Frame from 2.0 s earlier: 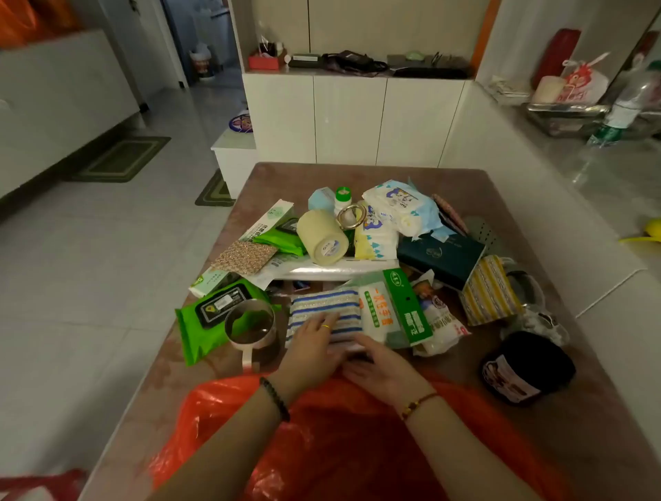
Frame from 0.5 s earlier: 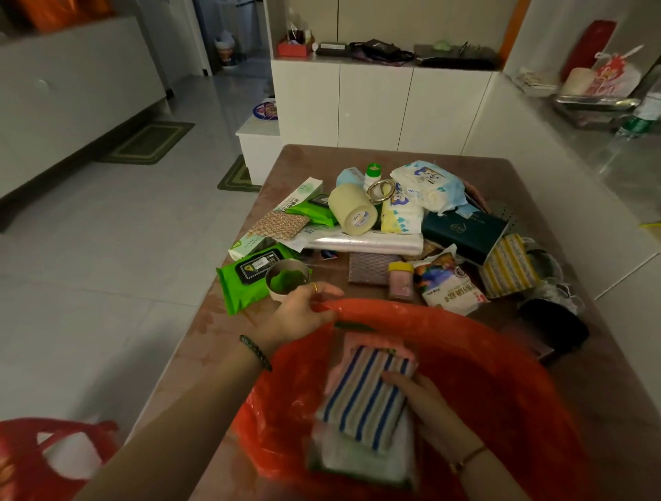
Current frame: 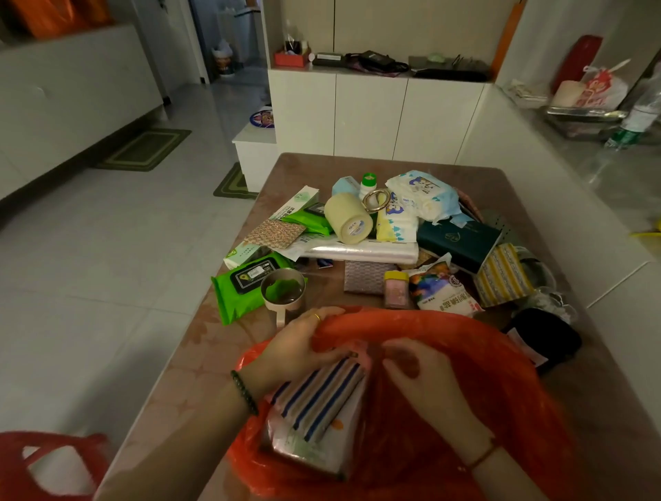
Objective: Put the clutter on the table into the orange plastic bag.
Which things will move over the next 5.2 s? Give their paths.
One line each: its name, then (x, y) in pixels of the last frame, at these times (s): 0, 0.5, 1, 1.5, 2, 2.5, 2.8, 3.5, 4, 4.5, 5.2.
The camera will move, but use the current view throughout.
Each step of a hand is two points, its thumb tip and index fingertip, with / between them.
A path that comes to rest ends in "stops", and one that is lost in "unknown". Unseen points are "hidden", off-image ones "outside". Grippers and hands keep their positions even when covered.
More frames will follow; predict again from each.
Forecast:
orange plastic bag: (403, 413) (391, 399) (375, 353) (375, 353) (398, 396) (428, 397) (437, 392) (398, 349) (366, 383) (379, 401) (393, 401)
gray scouring sponge: (367, 277) (367, 277) (368, 274) (365, 275) (433, 293) (393, 403) (380, 418) stops
white salt bag with colorful print: (442, 288) (442, 288) (442, 288) (442, 288) (442, 288) (442, 288) (442, 288) (441, 266) (438, 352) (442, 402) (433, 412)
left hand: (352, 352)/(346, 307) (354, 369)/(354, 309) (358, 270)/(341, 270) (361, 274)/(362, 282) (403, 335)/(394, 298) (356, 319)/(356, 312) (392, 316)/(385, 291) (435, 277)/(423, 260) (461, 345)/(447, 331) (445, 375)/(444, 375) (434, 367)/(442, 355)
right hand: (381, 358)/(375, 340) (403, 353)/(394, 330) (380, 267)/(390, 256) (379, 273)/(385, 252) (439, 300)/(441, 275) (382, 387)/(393, 376) (463, 290)/(457, 285) (459, 267)/(452, 268) (488, 326)/(482, 322) (508, 375)/(500, 363) (518, 332)/(563, 310)

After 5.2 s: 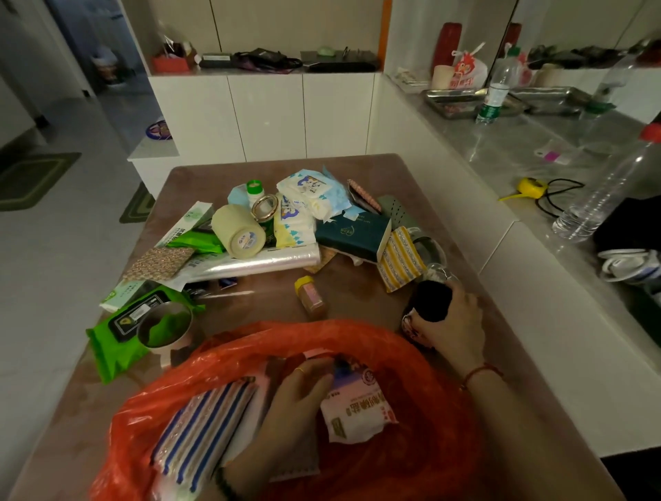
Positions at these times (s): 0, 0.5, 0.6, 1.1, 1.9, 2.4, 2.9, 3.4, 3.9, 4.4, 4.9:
orange plastic bag: (299, 418) (288, 425) (292, 429) (285, 430) (257, 414) (299, 423) (302, 413) (299, 399) (302, 404) (294, 423) (294, 423)
black roll with panda label: (427, 310) (310, 400) (298, 373) (281, 354) stops
glass mug with beige handle: (167, 331) (167, 331) (167, 331) (167, 331) (133, 323) (363, 394) (392, 378) (384, 367) stops
clear pack of pale green sticks: (437, 275) (437, 275) (437, 275) (437, 275) (437, 275) (437, 275) (437, 275) (437, 284) (447, 289) (350, 344) (308, 443)
left hand: (331, 373)/(338, 359) (262, 320)/(281, 307) (267, 330)/(280, 316) (203, 354)/(198, 337) (151, 327)/(112, 295) (384, 387)/(371, 362) (399, 347)/(403, 349) (345, 329)/(358, 328) (340, 315)/(358, 310) (340, 344)/(351, 328) (295, 444)/(299, 434)
right hand: (411, 313)/(446, 283) (317, 373)/(322, 367) (309, 352)/(309, 349) (281, 312)/(276, 322) (171, 302)/(166, 277) (429, 389)/(437, 375) (433, 369)/(434, 360) (414, 299)/(460, 278) (427, 299)/(455, 282) (336, 391)/(356, 316) outside/(316, 386)

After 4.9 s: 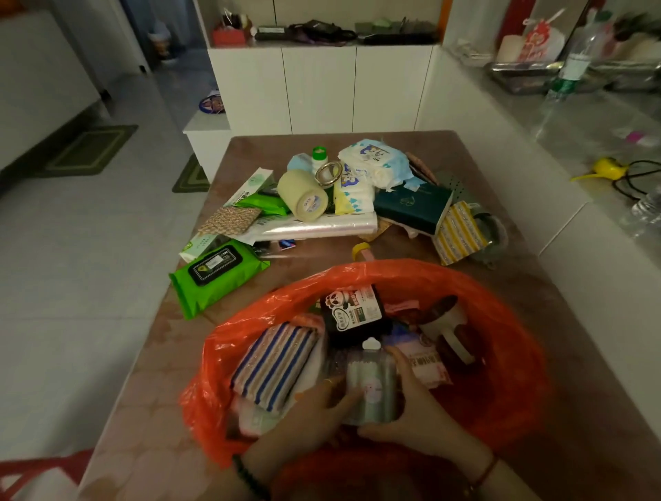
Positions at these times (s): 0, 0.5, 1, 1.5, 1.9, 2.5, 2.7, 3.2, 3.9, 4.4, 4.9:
orange plastic bag: (362, 367) (362, 367) (367, 350) (350, 356) (375, 358) (367, 350) (367, 350) (367, 350) (367, 350) (383, 367) (376, 355)
clear pack of pale green sticks: (372, 386) (355, 368) (356, 376) stops
small toothpick jar with yellow lid: (362, 252) (362, 252) (362, 252) (360, 217) (304, 302) (301, 308) (301, 308) hidden hidden hidden hidden
large green wet wipes pack: (217, 275) (217, 275) (217, 275) (217, 275) (217, 275) (220, 270) (223, 275) (227, 282) (335, 279) (287, 369) (279, 352)
left hand: (365, 382)/(365, 377) (342, 377)/(337, 354) (320, 262)/(305, 238) (279, 280)/(281, 270) (285, 269)/(285, 267) (203, 269)/(198, 268) (186, 275)/(175, 287) (193, 286)/(197, 293) (292, 297)/(273, 271) (258, 307)/(233, 278) (212, 286)/(223, 296)
right hand: (353, 436)/(381, 338) (348, 392)/(357, 351) (363, 212)/(366, 193) (348, 213)/(356, 195) (289, 302)/(287, 276) (268, 249)/(259, 241) (242, 249)/(248, 235) (220, 270)/(243, 267) (354, 233)/(343, 243) (297, 305)/(300, 312) (286, 324)/(294, 300)

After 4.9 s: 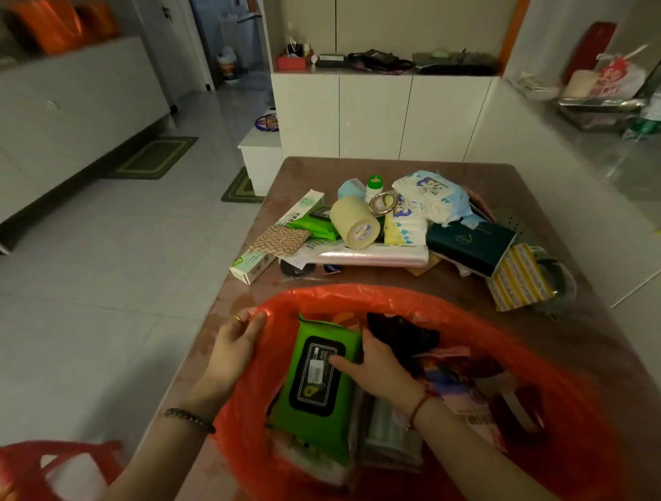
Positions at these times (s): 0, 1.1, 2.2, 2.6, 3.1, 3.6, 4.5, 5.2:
orange plastic bag: (413, 398) (389, 343) (394, 387) (400, 381) (407, 380) (406, 378) (402, 385) (402, 385)
large green wet wipes pack: (318, 384) (305, 379) stops
cream mug with gold ring handle: (355, 222) (355, 221) (431, 349) (458, 335) (460, 336) (455, 336) (454, 327) (454, 327)
blue and white baby wipes pack: (433, 196) (433, 196) (433, 196) (433, 196) (433, 196) (433, 196) (423, 190) (439, 331)
left hand: (262, 310)/(272, 321) (342, 217)/(330, 211) (454, 340)/(435, 312) (477, 309)/(424, 295) (473, 336)/(445, 301) (449, 331)/(451, 306) (397, 206)/(401, 204) (434, 289)/(431, 283)
right hand: (330, 358)/(339, 333) (364, 217)/(384, 216) (501, 329)/(490, 321) (536, 310)/(516, 295) (503, 316)/(505, 297) (498, 326)/(495, 316) (428, 207)/(449, 175) (460, 328)/(457, 291)

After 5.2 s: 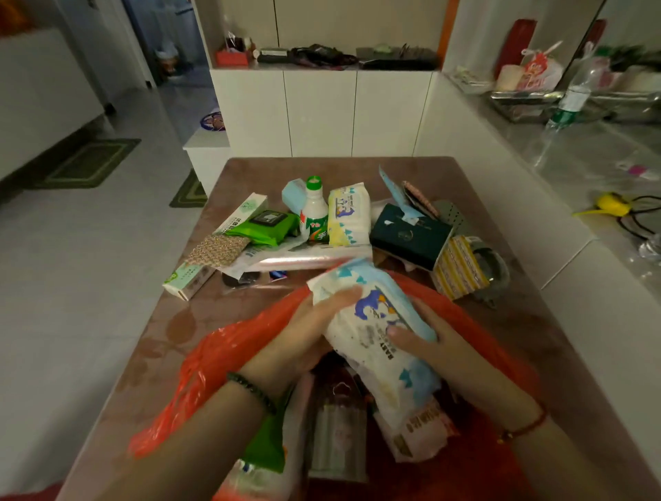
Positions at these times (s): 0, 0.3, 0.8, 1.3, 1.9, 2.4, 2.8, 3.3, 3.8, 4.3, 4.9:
orange plastic bag: (336, 398) (336, 398) (336, 398) (336, 398) (336, 398) (336, 398) (356, 409) (348, 393) (346, 386) (345, 336) (345, 358)
blue and white baby wipes pack: (376, 333) (394, 382) (394, 407) (394, 393) stops
dark green tissue pack: (411, 237) (411, 237) (411, 237) (412, 232) (423, 231) (354, 296) (316, 360) (314, 351) (310, 362) stops
left hand: (361, 293)/(364, 285) (387, 365)/(354, 329) (388, 351)/(377, 317) (394, 215)/(380, 205) (389, 209)/(376, 199) (314, 295)/(307, 260) (254, 309)/(256, 313) (249, 298)/(252, 308) (230, 343)/(228, 346) (221, 236)/(228, 236) (246, 201)/(243, 208)
right hand: (384, 332)/(384, 293) (394, 368)/(409, 345) (418, 346)/(417, 329) (413, 240)/(445, 217) (434, 259)/(457, 203) (364, 342)/(386, 268) (285, 428)/(340, 343) (272, 435)/(312, 366) (422, 323)/(436, 334) (442, 232)/(431, 217) (385, 200)/(389, 192)

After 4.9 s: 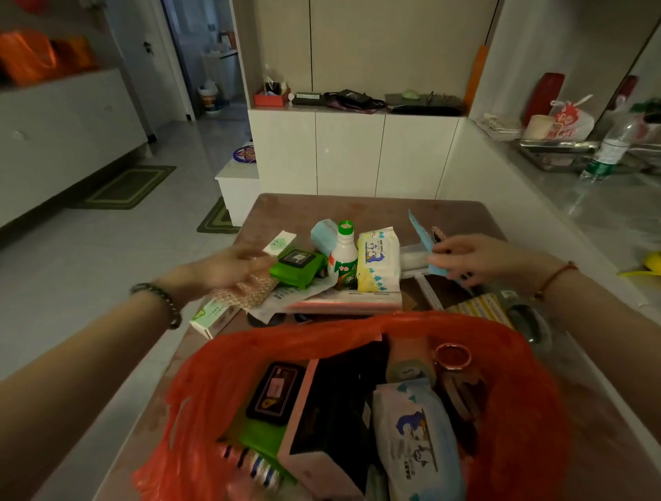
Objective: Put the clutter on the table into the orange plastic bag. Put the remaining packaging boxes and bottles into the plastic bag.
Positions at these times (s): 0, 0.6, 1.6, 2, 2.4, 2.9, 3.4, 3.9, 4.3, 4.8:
orange plastic bag: (362, 413) (362, 413) (343, 419) (357, 417) (347, 442) (352, 434) (457, 383) (457, 383) (355, 463) (348, 470)
yellow and white baby wipes pack: (378, 259) (379, 260) (419, 411) (270, 366) (268, 388) stops
yellow-striped sponge: (482, 311) (482, 311) (482, 311) (482, 311) (482, 311) (482, 311) (495, 325) (514, 269) (448, 372) (468, 439)
left hand: (284, 255)/(279, 258) (368, 261)/(368, 269) (260, 338)/(267, 331) (262, 307)/(268, 305) (274, 357)/(272, 351) unknown
right hand: (425, 260)/(427, 249) (381, 265)/(387, 275) (431, 419)/(393, 387) (265, 353)/(264, 350) (301, 361)/(300, 350) (491, 383)/(481, 381) (508, 345)/(524, 334) (546, 296)/(546, 281) (467, 426)/(450, 401) (519, 484)/outside

